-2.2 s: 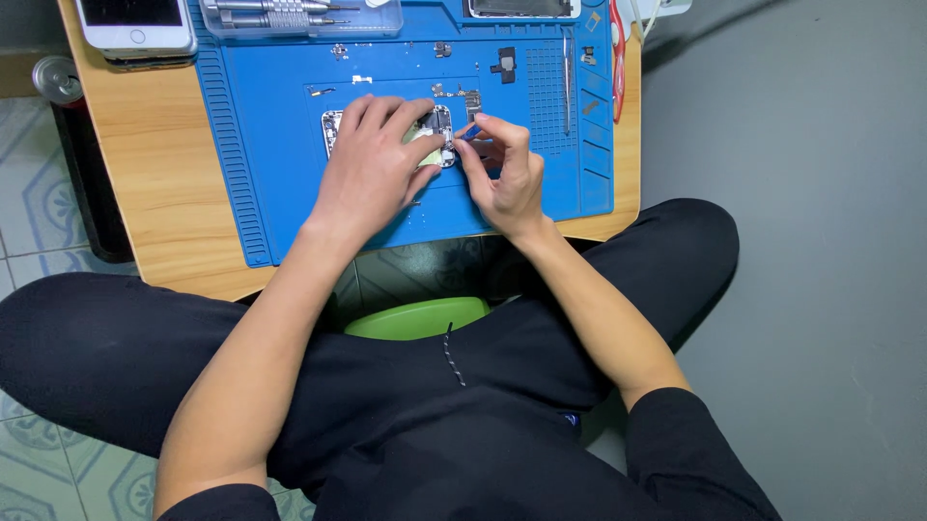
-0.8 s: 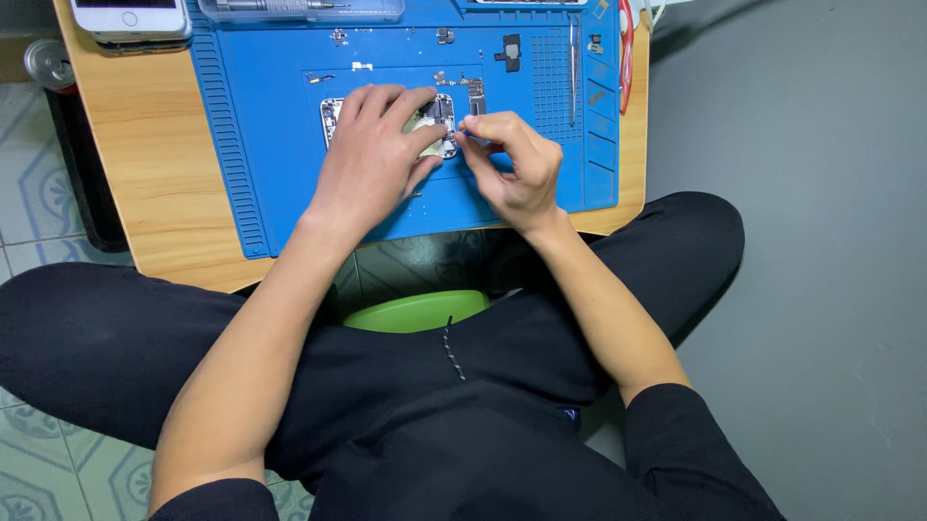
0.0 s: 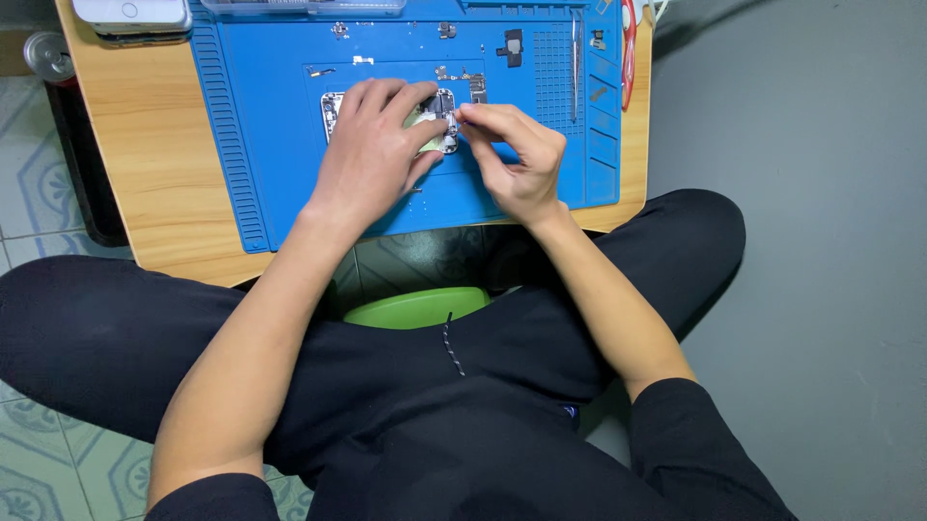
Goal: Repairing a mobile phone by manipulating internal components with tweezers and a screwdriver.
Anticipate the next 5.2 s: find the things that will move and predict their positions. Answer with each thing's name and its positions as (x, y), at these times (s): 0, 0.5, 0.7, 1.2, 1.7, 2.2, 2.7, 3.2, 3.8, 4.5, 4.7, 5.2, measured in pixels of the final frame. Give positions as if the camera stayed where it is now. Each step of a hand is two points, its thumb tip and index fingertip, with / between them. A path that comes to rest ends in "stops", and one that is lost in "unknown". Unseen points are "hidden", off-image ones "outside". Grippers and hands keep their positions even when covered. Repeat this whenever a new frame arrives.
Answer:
small blue screwdriver: (465, 123) (464, 125) (468, 124) (471, 122) (471, 122) (472, 119) (502, 103) (503, 104) (469, 28) outside outside outside
left hand: (434, 150)/(437, 124) (432, 152)/(435, 126) (433, 152)/(438, 125) (433, 152)/(437, 125) (433, 151)/(437, 124) (433, 150)/(437, 126) (447, 150)/(447, 130) (454, 144)/(455, 140) (441, 130)/(442, 133) (430, 127)/(436, 125) stops
right hand: (464, 129)/(462, 106) (454, 134)/(456, 113) (469, 130)/(463, 101) (466, 129)/(465, 96) (461, 129)/(461, 103) (463, 128)/(468, 89) (497, 111)/(528, 64) (497, 110)/(527, 65) (475, 41)/(486, 37) outside outside outside

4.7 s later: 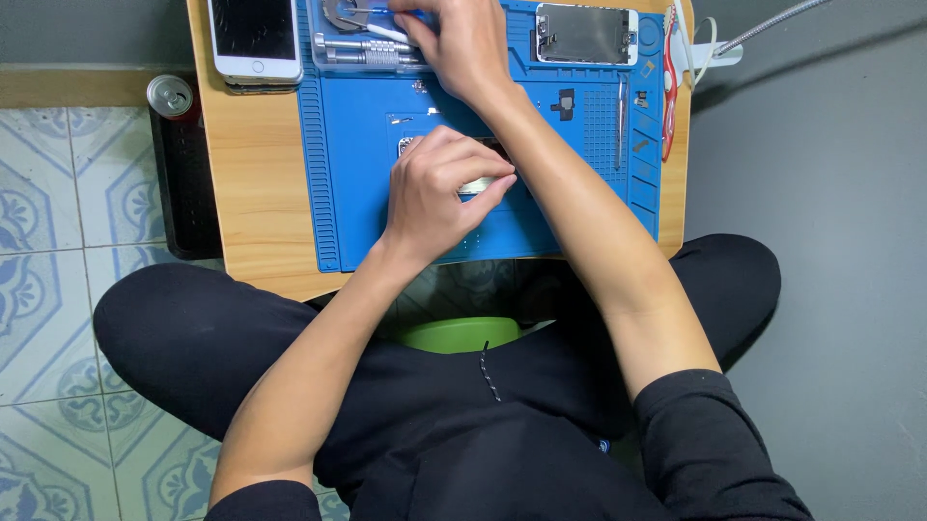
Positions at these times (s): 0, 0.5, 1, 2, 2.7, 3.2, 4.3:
curved metal tweezers: (620, 124) (623, 109) (626, 95) (612, 170) (561, 187) (552, 183) (559, 178)
left hand: (507, 175)/(508, 175) (503, 175)/(507, 178) (507, 173)/(512, 174) (500, 163)/(516, 179) (484, 159)/(500, 172) (487, 161)/(500, 173) (493, 158)/(506, 175)
right hand: (400, 18)/(399, 7) (590, 63)/(589, 58) (626, 103)/(633, 114) (575, 167)/(570, 156) (528, 174)/(530, 167) stops

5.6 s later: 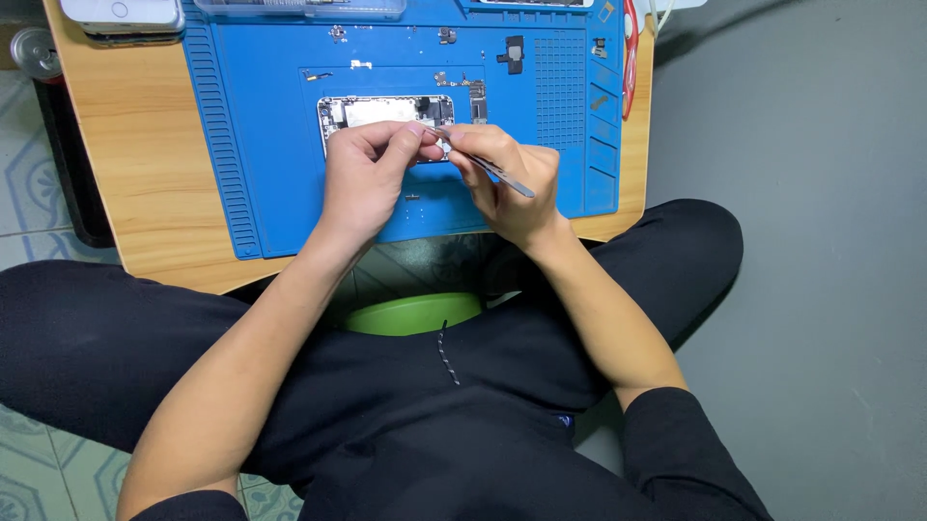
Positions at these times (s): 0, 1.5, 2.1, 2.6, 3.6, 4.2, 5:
curved metal tweezers: (487, 165) (474, 192) (499, 153) (502, 165) (388, 217) (384, 213) (520, 149)
left hand: (419, 127)/(439, 142) (418, 129)/(441, 145) (432, 129)/(444, 124) (432, 133)/(438, 128) (358, 87)/(363, 73) (366, 96)/(369, 80) (412, 144)/(405, 116)
right hand: (449, 146)/(449, 138) (444, 169)/(444, 157) (463, 143)/(464, 133) (462, 148)/(461, 141) (369, 223)/(364, 218) (366, 214)/(364, 213) (487, 146)/(486, 133)

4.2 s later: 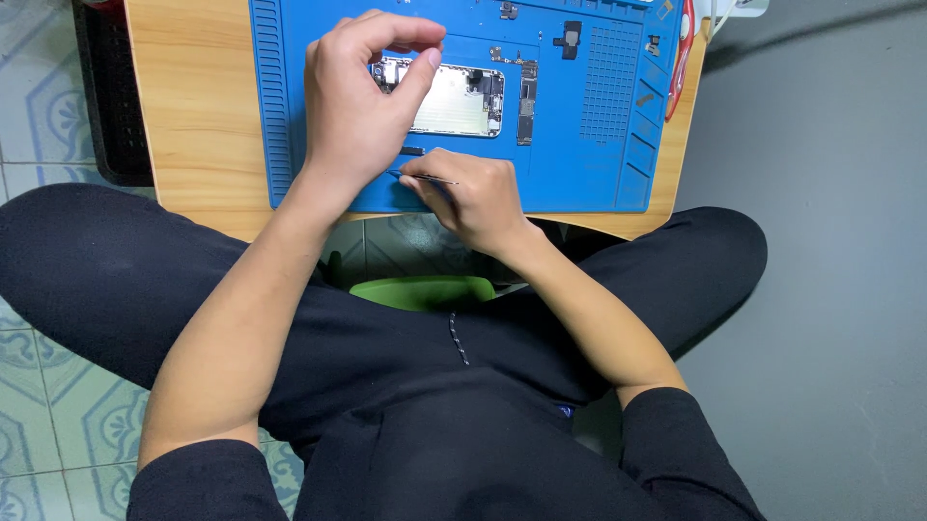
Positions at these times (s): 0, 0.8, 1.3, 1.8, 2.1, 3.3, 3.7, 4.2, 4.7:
curved metal tweezers: (426, 178) (574, 128) (545, 149) (538, 149) (542, 148) (561, 125) (539, 128) (538, 125) (512, 129)
left hand: (432, 54)/(439, 36) (461, 112)/(459, 82) (459, 126)/(464, 93) (461, 126)/(466, 93) (460, 125)/(465, 91) (499, 106)/(504, 91) (503, 118)/(507, 103) (504, 124)/(509, 105) (429, 48)/(425, 22)
right hand: (408, 178)/(406, 176) (541, 121)/(543, 108) (524, 142)/(519, 127) (522, 142)/(516, 125) (523, 141)/(518, 124) (548, 130)/(569, 107) (533, 130)/(538, 123) (536, 129)/(539, 120) (510, 138)/(512, 119)

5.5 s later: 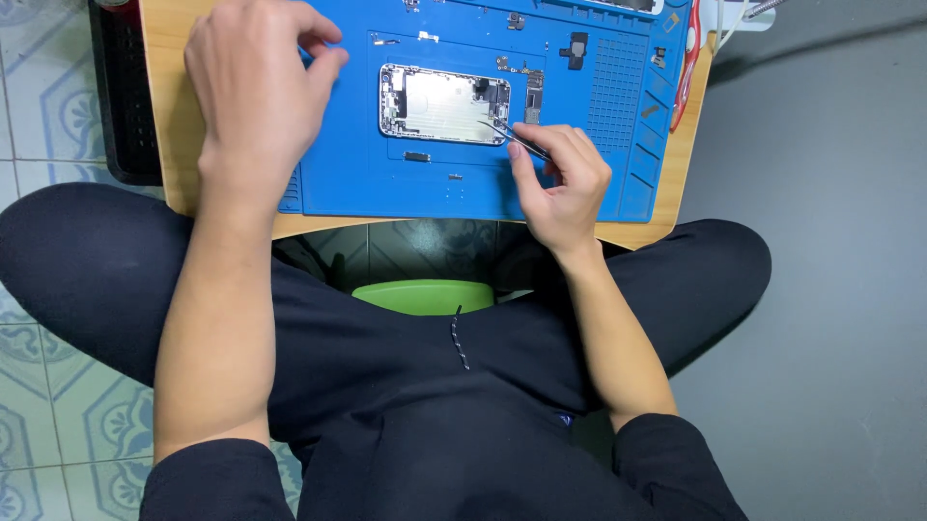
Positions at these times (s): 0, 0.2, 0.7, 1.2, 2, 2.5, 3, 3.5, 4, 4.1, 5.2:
curved metal tweezers: (519, 140) (526, 140) (440, 111) (440, 116) (438, 114) (432, 114) (438, 172) (431, 181) (540, 142) (593, 92) (646, 70)
left hand: (335, 42)/(325, 27) (337, 78)/(336, 42) (378, 92)/(379, 60) (378, 95)/(381, 61) (375, 91)/(381, 62) (378, 92)/(381, 62) (379, 87)/(379, 57) (378, 89)/(381, 59) (394, 87)/(391, 56) (437, 112)/(434, 86) (484, 143)/(491, 105)
right hand: (514, 146)/(516, 127) (518, 145)/(519, 128) (441, 118)/(438, 100) (440, 121)/(435, 105) (438, 121)/(430, 106) (435, 119)/(426, 105) (456, 187)/(445, 170) (448, 190)/(435, 180) (518, 143)/(531, 108) (587, 114)/(601, 95) (642, 71)/(646, 64)

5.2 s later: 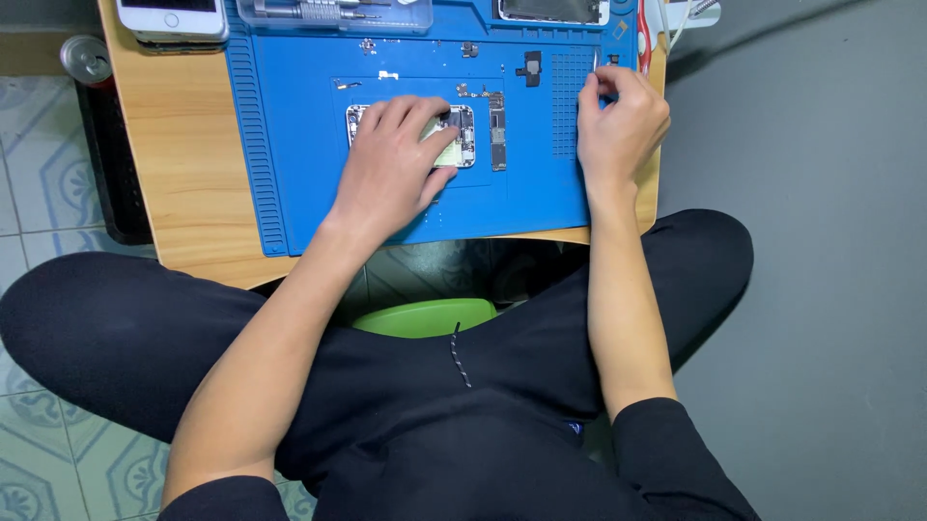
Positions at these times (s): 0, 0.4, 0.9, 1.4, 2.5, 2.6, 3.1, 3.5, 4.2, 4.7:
small blue screwdriver: hidden hidden hidden hidden (512, 142) (506, 146) (496, 142) (490, 144) (485, 145) (483, 141)
curved metal tweezers: (597, 78) (595, 72) (593, 84) (592, 96) stops
left hand: (450, 167)/(451, 130) (449, 167)/(451, 133) (448, 164)/(450, 123) (448, 169)/(444, 134) (447, 169)/(453, 162) (449, 166)/(455, 161) (450, 165)/(456, 153) stops
right hand: (594, 79)/(597, 73) (593, 69)/(596, 65) (532, 43)/(530, 35) unknown

